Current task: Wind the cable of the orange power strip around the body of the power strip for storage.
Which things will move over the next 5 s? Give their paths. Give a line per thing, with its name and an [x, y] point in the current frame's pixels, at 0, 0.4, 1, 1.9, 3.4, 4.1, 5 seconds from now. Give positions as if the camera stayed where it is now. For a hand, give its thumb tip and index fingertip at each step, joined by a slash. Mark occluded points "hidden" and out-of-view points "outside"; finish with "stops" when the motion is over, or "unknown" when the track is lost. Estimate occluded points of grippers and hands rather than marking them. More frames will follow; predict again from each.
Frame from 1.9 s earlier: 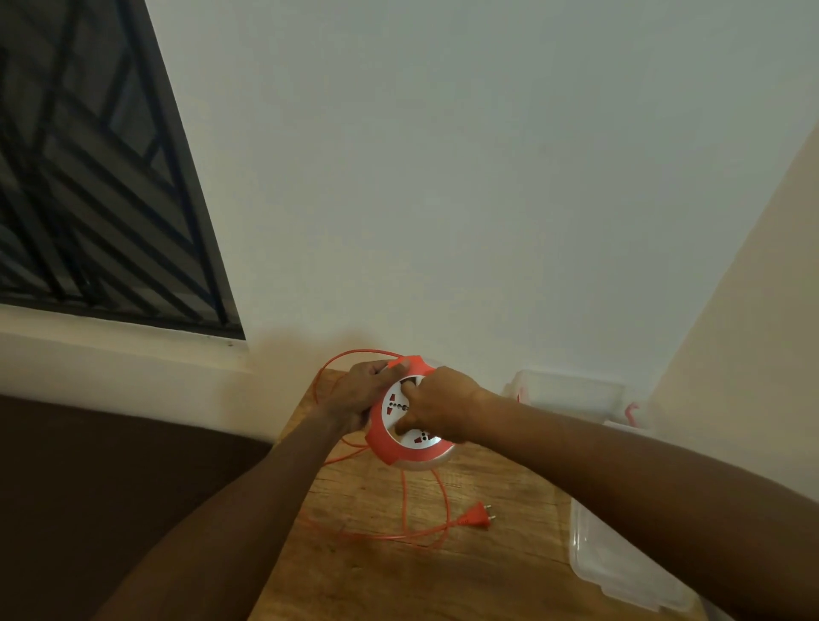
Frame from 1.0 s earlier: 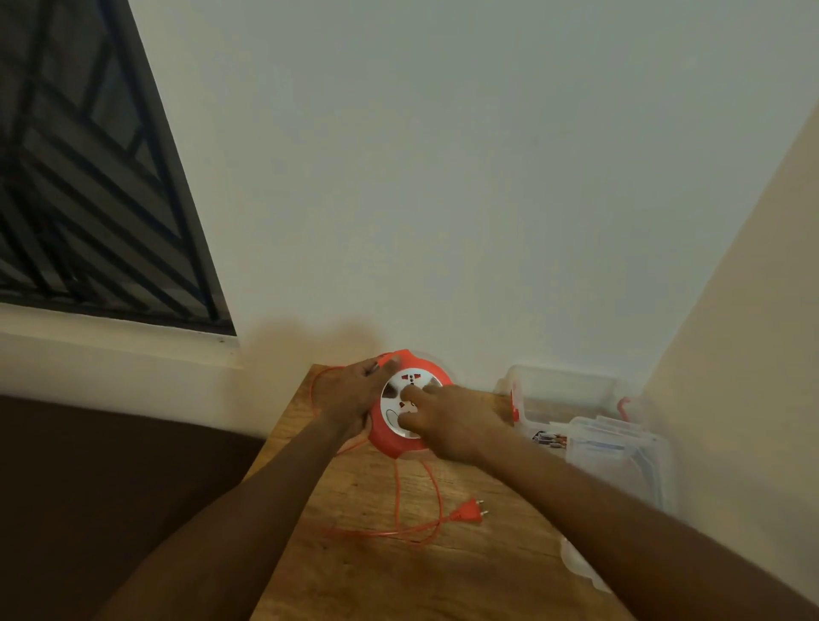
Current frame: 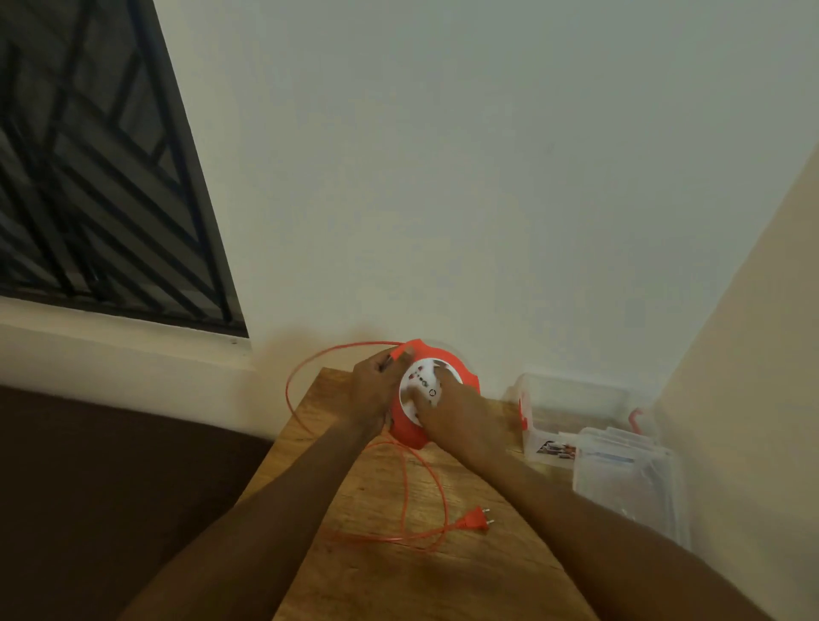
orange round power strip reel: [430, 391] [429, 396] [423, 424] [423, 396] [435, 394] [425, 410] [441, 401]
left hand: [411, 350]/[418, 357] [409, 354]/[413, 363] [424, 370]/[427, 380] [407, 354]/[411, 356] [419, 354]/[421, 350] [418, 362]/[424, 366] [422, 362]/[427, 365]
right hand: [412, 386]/[435, 360] [421, 414]/[433, 384] [428, 457]/[422, 419] [425, 419]/[423, 382] [421, 380]/[450, 369] [450, 422]/[408, 421] [434, 402]/[447, 397]

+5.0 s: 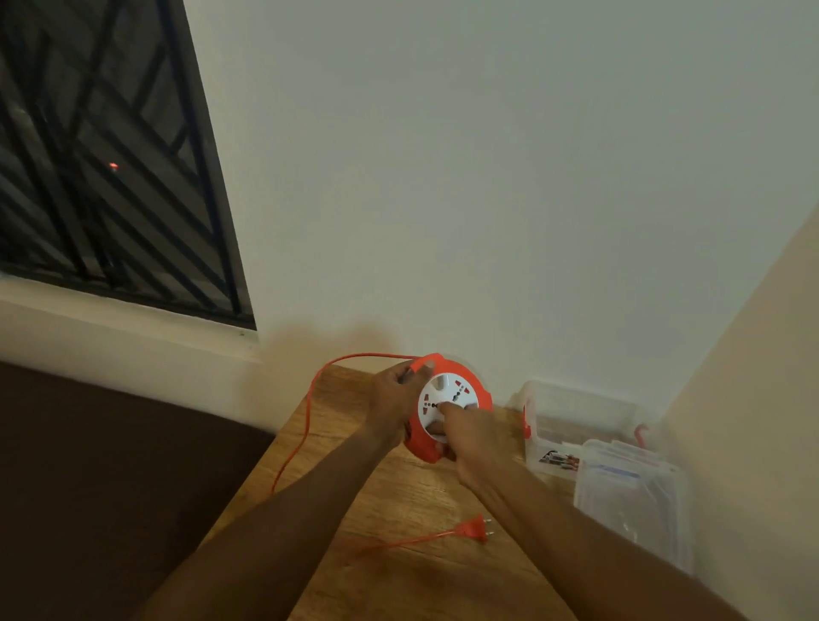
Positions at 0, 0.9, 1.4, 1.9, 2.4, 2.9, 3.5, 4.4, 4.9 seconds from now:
orange round power strip reel: [447, 405] [437, 416] [440, 423] [440, 390] [446, 394] [437, 403] [435, 402] [432, 385] [428, 380]
left hand: [430, 364]/[434, 368] [434, 365]/[440, 369] [440, 371]/[445, 379] [426, 345]/[438, 352] [430, 348]/[436, 349] [433, 353]/[438, 363] [432, 351]/[437, 360] [422, 337]/[428, 343] [437, 329]/[442, 339]
right hand: [439, 405]/[453, 402] [456, 438]/[414, 419] [423, 428]/[430, 421] [426, 399]/[433, 356] [426, 398]/[464, 384] [461, 419]/[424, 421] [456, 416]/[423, 405] [462, 414]/[441, 396] [425, 401]/[421, 376]

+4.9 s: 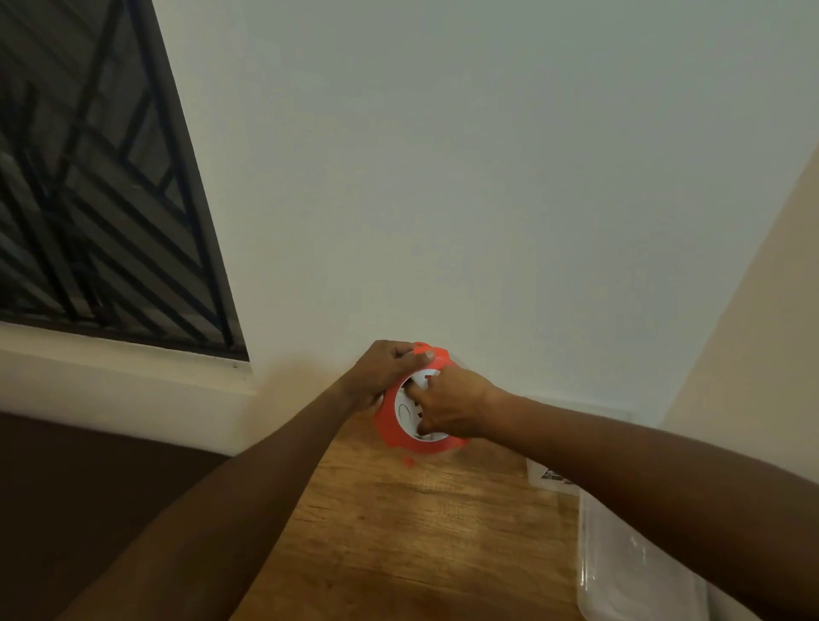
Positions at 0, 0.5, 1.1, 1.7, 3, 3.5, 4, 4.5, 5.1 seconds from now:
orange round power strip reel: [421, 402] [418, 395] [416, 406] [429, 410] [435, 416] [433, 414] [441, 383] [445, 389] [434, 412]
left hand: [427, 350]/[433, 360] [426, 344]/[431, 347] [418, 357]/[418, 359] [414, 403]/[413, 393] [422, 372]/[432, 389] [420, 369]/[430, 388] [415, 357]/[425, 371] [417, 360]/[423, 367] [414, 369]/[424, 380]
right hand: [420, 424]/[414, 398] [430, 403]/[412, 398] [419, 383]/[425, 337] [424, 385]/[428, 351] [446, 431]/[407, 413] [453, 435]/[405, 408] [420, 379]/[443, 361] [423, 395]/[450, 375] [421, 356]/[407, 338]

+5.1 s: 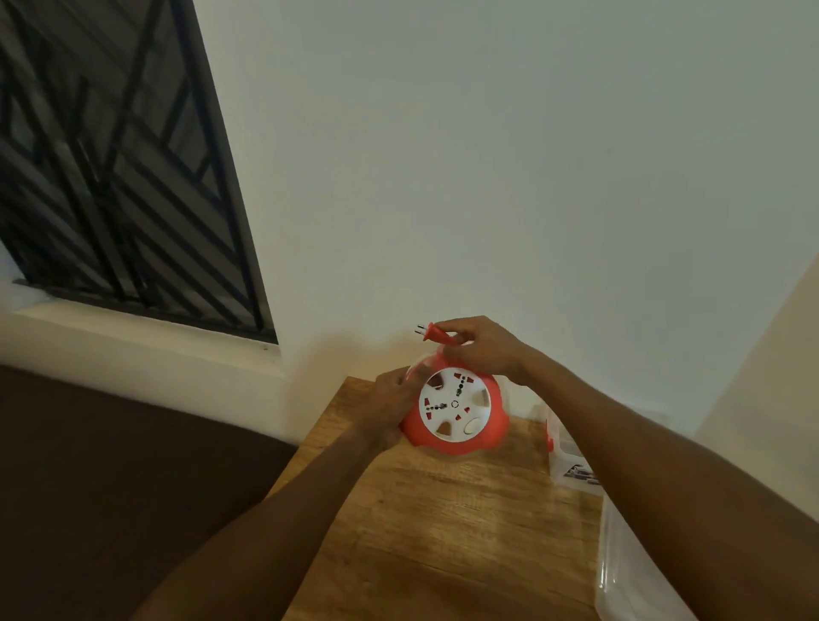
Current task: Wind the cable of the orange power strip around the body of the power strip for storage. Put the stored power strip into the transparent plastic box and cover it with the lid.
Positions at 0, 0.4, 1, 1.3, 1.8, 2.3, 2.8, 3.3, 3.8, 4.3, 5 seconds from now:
orange round power strip reel: [454, 403] [424, 432] [386, 435] [380, 455] [379, 452] stops
transparent plastic box with red latches: [600, 451] [600, 451] [600, 451] [600, 451] [600, 451] [600, 451] [615, 446] [584, 442] [501, 458] [483, 452] [485, 449]
transparent plastic lid: [649, 563] [649, 563] [649, 563] [649, 563] [649, 563] [649, 563] [665, 559] [598, 538] [479, 590] [478, 579] [469, 572]
left hand: [435, 360]/[445, 371] [406, 389]/[413, 397] [373, 415]/[374, 414] [360, 436]/[359, 430] [366, 429]/[372, 422] [524, 430]/[519, 415] [573, 443]/[548, 411] [522, 428]/[513, 407] [440, 456]/[429, 434] [426, 451]/[420, 430] [431, 443]/[423, 426]
right hand: [442, 347]/[429, 329] [428, 423]/[429, 393] [399, 430]/[418, 420] [392, 445]/[413, 437] [421, 451]/[433, 437] [596, 486]/[609, 462] [717, 576]/[755, 573] [656, 519]/[638, 508] [497, 519]/[481, 515] [491, 515]/[478, 510] [440, 582]/[457, 546]

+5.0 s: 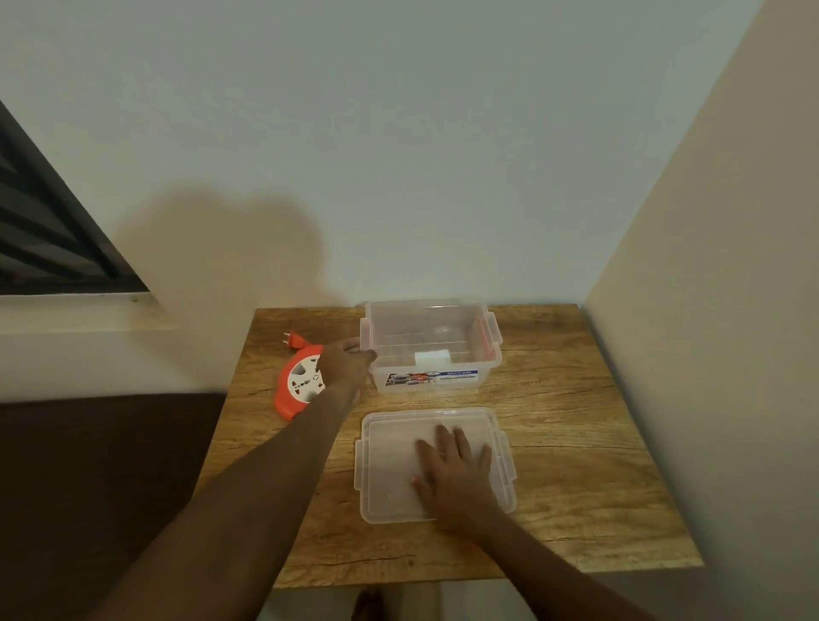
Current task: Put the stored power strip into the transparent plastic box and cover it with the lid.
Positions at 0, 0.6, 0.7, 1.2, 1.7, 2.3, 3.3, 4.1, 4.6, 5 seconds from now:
orange round power strip reel: [308, 380] [308, 380] [308, 380] [315, 381] [322, 332] [440, 292] [435, 343] stops
transparent plastic lid: [434, 465] [434, 465] [434, 465] [434, 465] [434, 465] [434, 465] [434, 465] [441, 453] [436, 429] [447, 312]
left hand: [375, 355]/[361, 340] [350, 340]/[345, 336] [324, 352]/[319, 346] [294, 385]/[277, 357] [301, 308]/[267, 271] [417, 297]/[401, 254] [422, 344]/[403, 327] [364, 429]/[366, 439] [360, 413]/[365, 404] [354, 308]/[367, 305]
right hand: [415, 475]/[421, 438] [412, 462]/[418, 423] [390, 446]/[392, 409] [327, 383]/[347, 361] [341, 341]/[339, 315] [466, 277]/[466, 256] [457, 321]/[458, 307] [510, 423]/[509, 429] [514, 410]/[506, 402] [531, 321]/[533, 308]

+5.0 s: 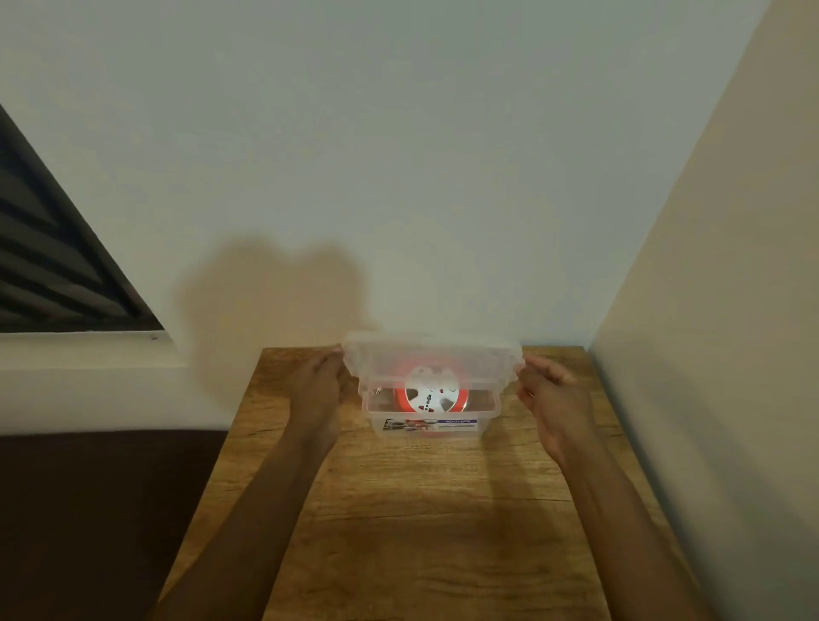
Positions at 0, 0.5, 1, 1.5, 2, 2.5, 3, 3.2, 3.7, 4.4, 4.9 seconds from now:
orange round power strip reel: [431, 388] [431, 388] [431, 388] [430, 413] stops
transparent plastic box with red latches: [430, 397] [430, 397] [430, 397] [429, 417] stops
transparent plastic lid: [433, 360] [432, 365] [429, 375] [429, 406] stops
left hand: [341, 354]/[355, 351] [362, 374]/[353, 350] [365, 391]/[363, 375] [352, 402]/[357, 410] [361, 391]/[368, 398] [367, 376]/[363, 372] [362, 384]/[356, 377] [363, 385]/[357, 386] [364, 384]/[358, 387] [363, 386]/[353, 389] [368, 401]/[351, 389]
right hand: [519, 370]/[521, 357] [496, 378]/[501, 362] [492, 392]/[494, 375] [496, 406]/[500, 402] [496, 383]/[486, 403] [469, 364]/[470, 359] [461, 351]/[455, 347] [484, 377]/[468, 396] [483, 379]/[488, 386] [488, 384]/[485, 381] [485, 383]/[483, 379]

